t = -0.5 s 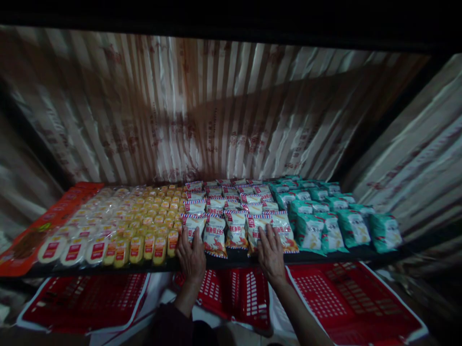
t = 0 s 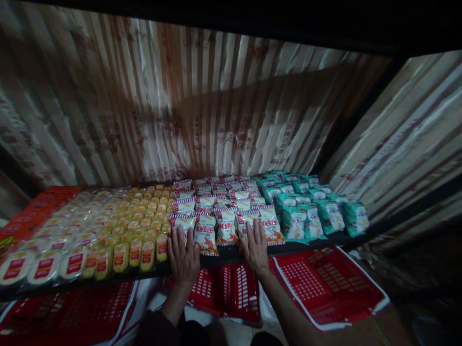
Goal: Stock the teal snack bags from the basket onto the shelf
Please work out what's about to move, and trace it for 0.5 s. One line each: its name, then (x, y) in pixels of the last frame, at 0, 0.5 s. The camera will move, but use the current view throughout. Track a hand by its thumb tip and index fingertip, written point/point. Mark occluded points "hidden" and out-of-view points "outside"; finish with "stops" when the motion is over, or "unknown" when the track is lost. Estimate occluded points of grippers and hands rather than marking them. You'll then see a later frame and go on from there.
left hand: (194, 245)/(190, 229) (223, 254)/(224, 237)
right hand: (244, 237)/(248, 223) (235, 241)/(243, 226)

